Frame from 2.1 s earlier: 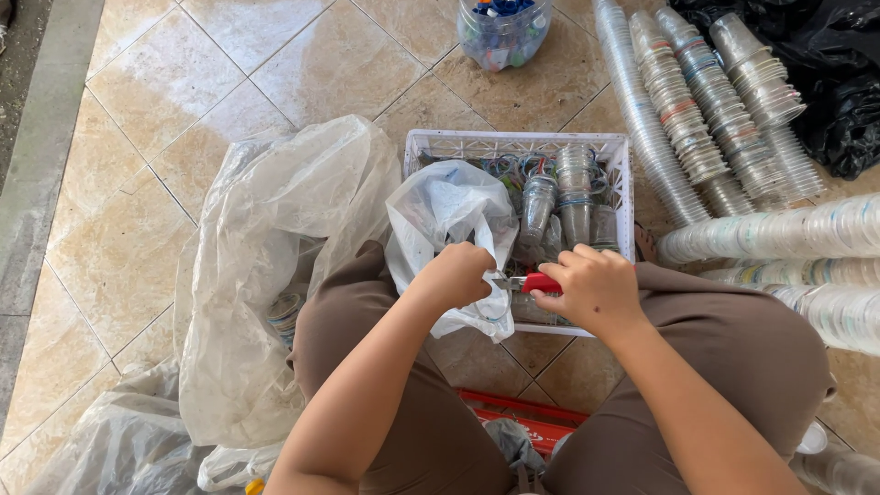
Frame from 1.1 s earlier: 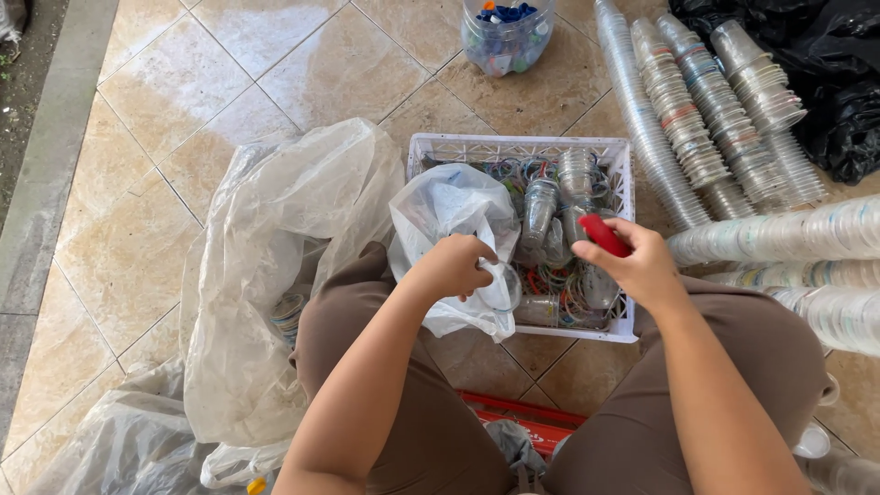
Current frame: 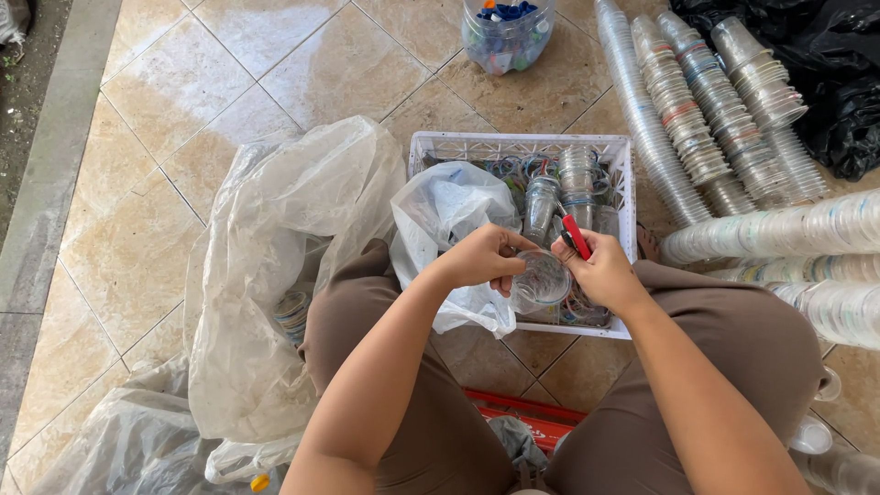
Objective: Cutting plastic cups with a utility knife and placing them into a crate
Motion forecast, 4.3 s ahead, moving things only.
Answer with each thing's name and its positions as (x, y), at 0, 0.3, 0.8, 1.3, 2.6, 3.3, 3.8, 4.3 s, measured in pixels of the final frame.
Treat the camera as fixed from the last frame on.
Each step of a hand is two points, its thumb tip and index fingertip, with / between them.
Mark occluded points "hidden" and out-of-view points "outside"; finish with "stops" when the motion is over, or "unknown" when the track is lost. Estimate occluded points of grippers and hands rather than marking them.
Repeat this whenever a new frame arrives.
red utility knife: (573, 235) (588, 226) (574, 244) (571, 237) (633, 226) (683, 231) (669, 225) outside
clear plastic cup: (540, 279) (540, 276) (536, 279) (541, 283) (576, 224) (596, 260) (583, 257) outside
left hand: (515, 268)/(534, 251) (513, 268)/(533, 251) (512, 268)/(529, 253) (517, 275)/(537, 255) (537, 244)/(567, 218) (536, 255)/(570, 259) (521, 251)/(554, 250) (490, 212)/(464, 162)
right hand: (554, 245)/(557, 257) (561, 227)/(564, 253) (558, 264)/(557, 259) (561, 257)/(558, 265) (612, 204)/(603, 218) (643, 234)/(639, 234) (631, 228)/(625, 227) outside

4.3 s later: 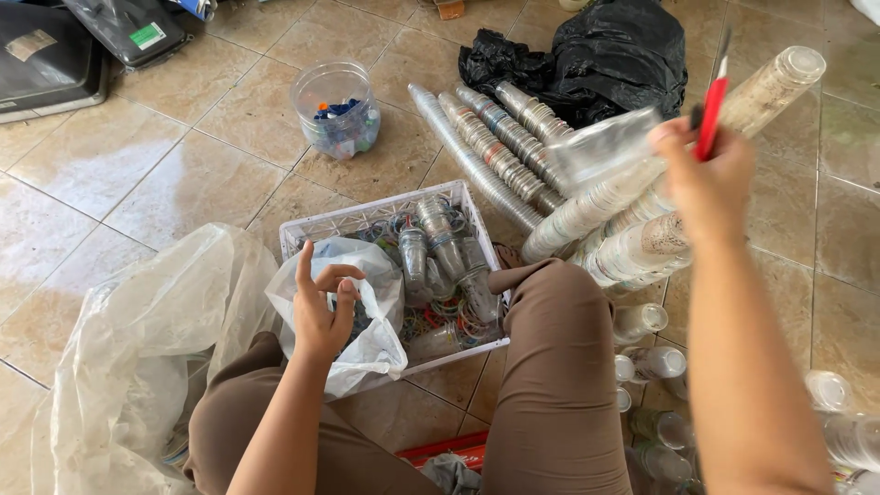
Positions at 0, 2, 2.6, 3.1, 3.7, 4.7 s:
red utility knife: (711, 110) (725, 195) (495, 331) (458, 307) (454, 259) (444, 277)
clear plastic cup: (605, 151) (702, 148) hidden hidden hidden hidden
clear plastic cup: (433, 344) (433, 344) (433, 344) (412, 324) (345, 278) (351, 300)
left hand: (347, 281)/(308, 245) (379, 294)/(387, 267) (350, 306)/(359, 282) (377, 314)/(377, 290) (429, 303)/(399, 271) (425, 300)/(404, 272)
right hand: (660, 134)/(670, 134) (726, 126)/(716, 126) (491, 344)/(493, 341) (458, 321)/(464, 318) (439, 271)/(439, 268) (427, 278)/(427, 278)

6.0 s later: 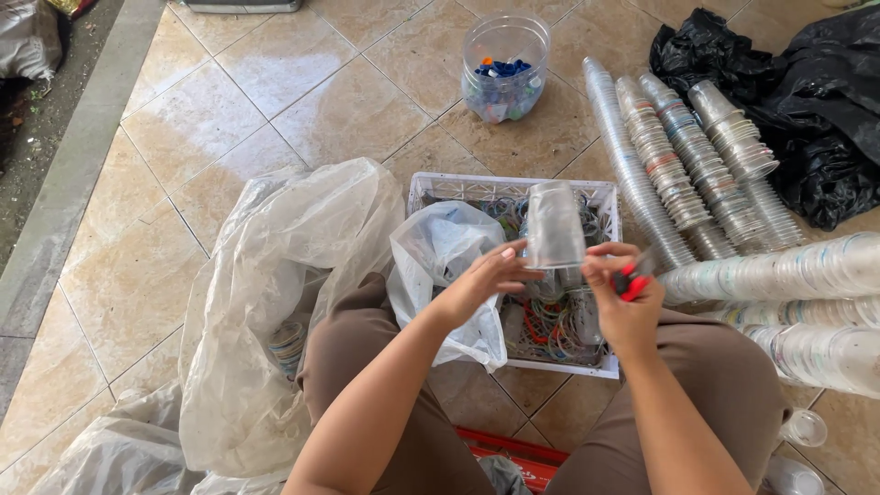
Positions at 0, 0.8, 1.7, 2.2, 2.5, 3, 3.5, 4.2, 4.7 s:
red utility knife: (634, 282) (629, 269) (599, 271) (586, 266) (564, 280) (569, 276) (570, 285) (564, 301) (561, 308)
clear plastic cup: (554, 227) (550, 258) (543, 284) (520, 264) (518, 266) (517, 266) (515, 277) (509, 293) (505, 303)
left hand: (507, 250)/(527, 240) (507, 236)/(545, 268) (564, 318)/(544, 235) (544, 286)/(509, 213) (535, 284)/(511, 212) (541, 282)/(503, 208) (530, 299)/(519, 218) (515, 324)/(520, 239) (505, 340)/(515, 251)
right hand: (579, 262)/(584, 263) (581, 263)/(588, 260) (561, 279)/(564, 274) (574, 264)/(576, 259) (555, 281)/(565, 266) (552, 277)/(566, 259) (558, 286)/(570, 273) (555, 309)/(563, 291) (553, 315)/(561, 299)

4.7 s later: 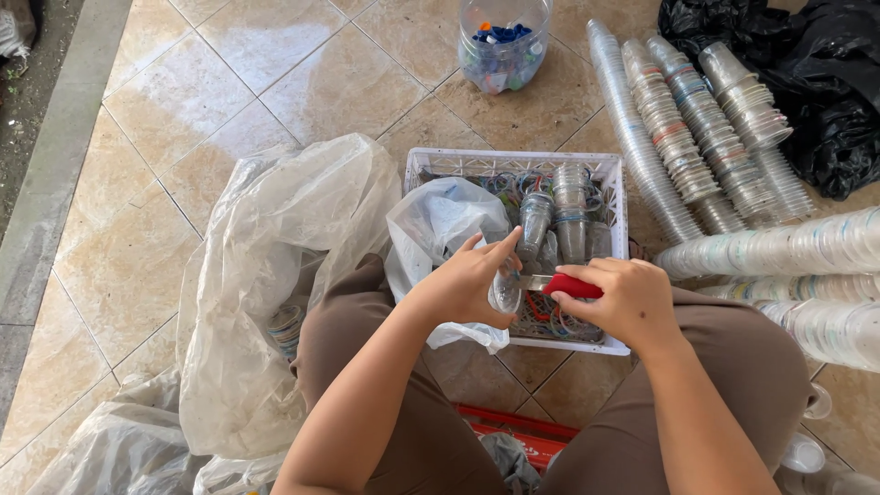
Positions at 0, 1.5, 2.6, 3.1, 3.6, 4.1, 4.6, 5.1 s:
red utility knife: (565, 286) (566, 270) (596, 250) (638, 241) (617, 251) (586, 255) (566, 251) (562, 259)
clear plastic cup: (505, 287) (519, 291) (528, 269) (561, 221) (558, 203) (535, 208) (490, 201) (489, 215)
left hand: (507, 321)/(516, 229) (528, 328)/(498, 193) (546, 309)/(506, 194) (511, 224)/(510, 229) (535, 248)/(529, 254) (524, 238)/(506, 266) (494, 229)/(481, 259) (491, 243)/(474, 269)
right hand: (557, 294)/(565, 276) (538, 282)/(541, 280) (550, 254)/(551, 245) (596, 227)/(601, 225) (585, 232)/(588, 232) (555, 246)/(556, 245) (543, 252)/(571, 240) (544, 262)/(570, 247)

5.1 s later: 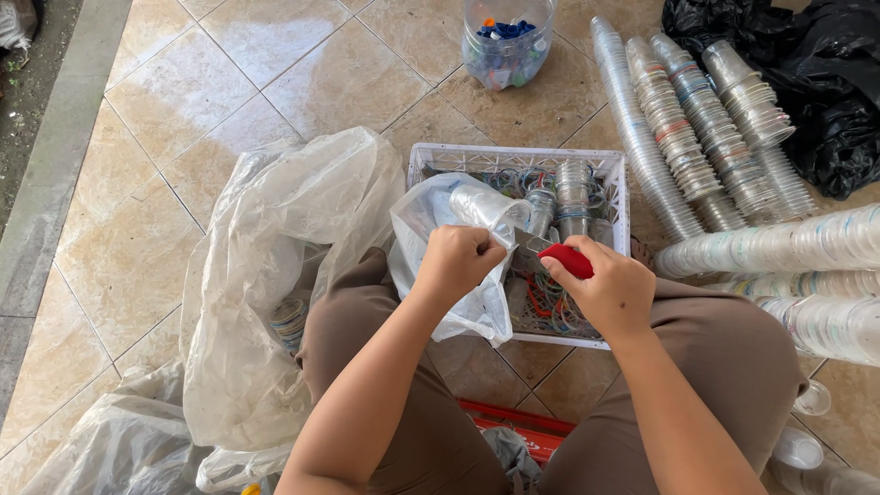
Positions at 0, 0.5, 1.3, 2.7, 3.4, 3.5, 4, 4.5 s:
red utility knife: (561, 257) (548, 270) (560, 268) (571, 263) (570, 244) (567, 247) (581, 237) (611, 246)
clear plastic cup: (488, 213) (489, 243) (491, 258) (501, 263) (516, 263) (518, 265) (514, 265) (553, 259)
left hand: (491, 242)/(473, 267) (485, 263)/(465, 278) (475, 269)/(460, 279) (486, 268)/(466, 278) (505, 268)/(483, 281) (507, 270)/(483, 282) (503, 270)/(482, 279) (526, 277)/(517, 294)
right hand: (543, 260)/(569, 245) (535, 277)/(556, 262) (548, 273)/(568, 259) (559, 269)/(577, 257) (548, 257)/(553, 255) (542, 268)/(552, 260) (566, 244)/(571, 252) (598, 221)/(576, 222)

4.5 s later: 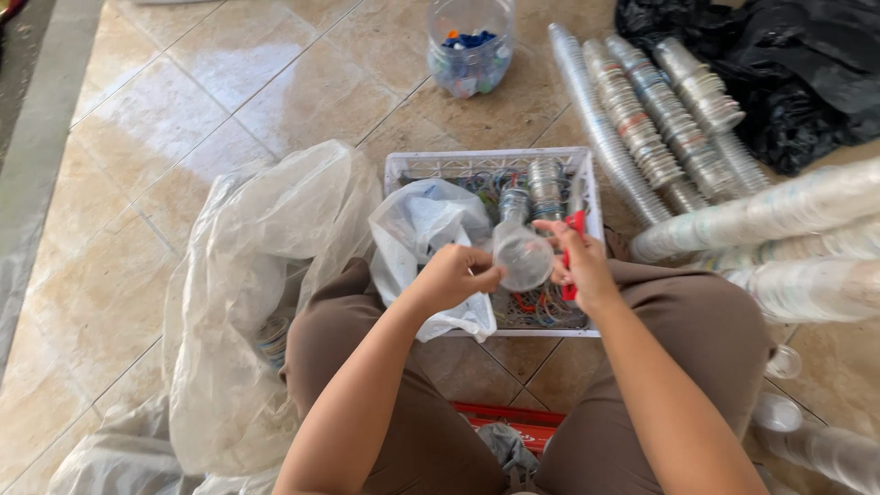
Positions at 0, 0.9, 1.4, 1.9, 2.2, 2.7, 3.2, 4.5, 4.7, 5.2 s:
red utility knife: (573, 241) (639, 227) outside outside outside (583, 233) (514, 315) (584, 274) (579, 276) (580, 261)
clear plastic cup: (521, 257) (551, 222) outside outside outside hidden hidden hidden hidden hidden
left hand: (496, 275)/(489, 292) (466, 227)/(482, 237) (477, 238)/(489, 231) (472, 246)/(483, 236) (472, 248)/(483, 236) (456, 241)/(477, 217) (452, 247)/(474, 223) (543, 320)/(542, 233) (543, 309)/(544, 235) (531, 298)/(534, 240)
right hand: (559, 218)/(540, 221) (599, 207)/(604, 207) outside outside outside (570, 210)/(566, 229) (509, 325)/(515, 324) (555, 271)/(557, 266) stops

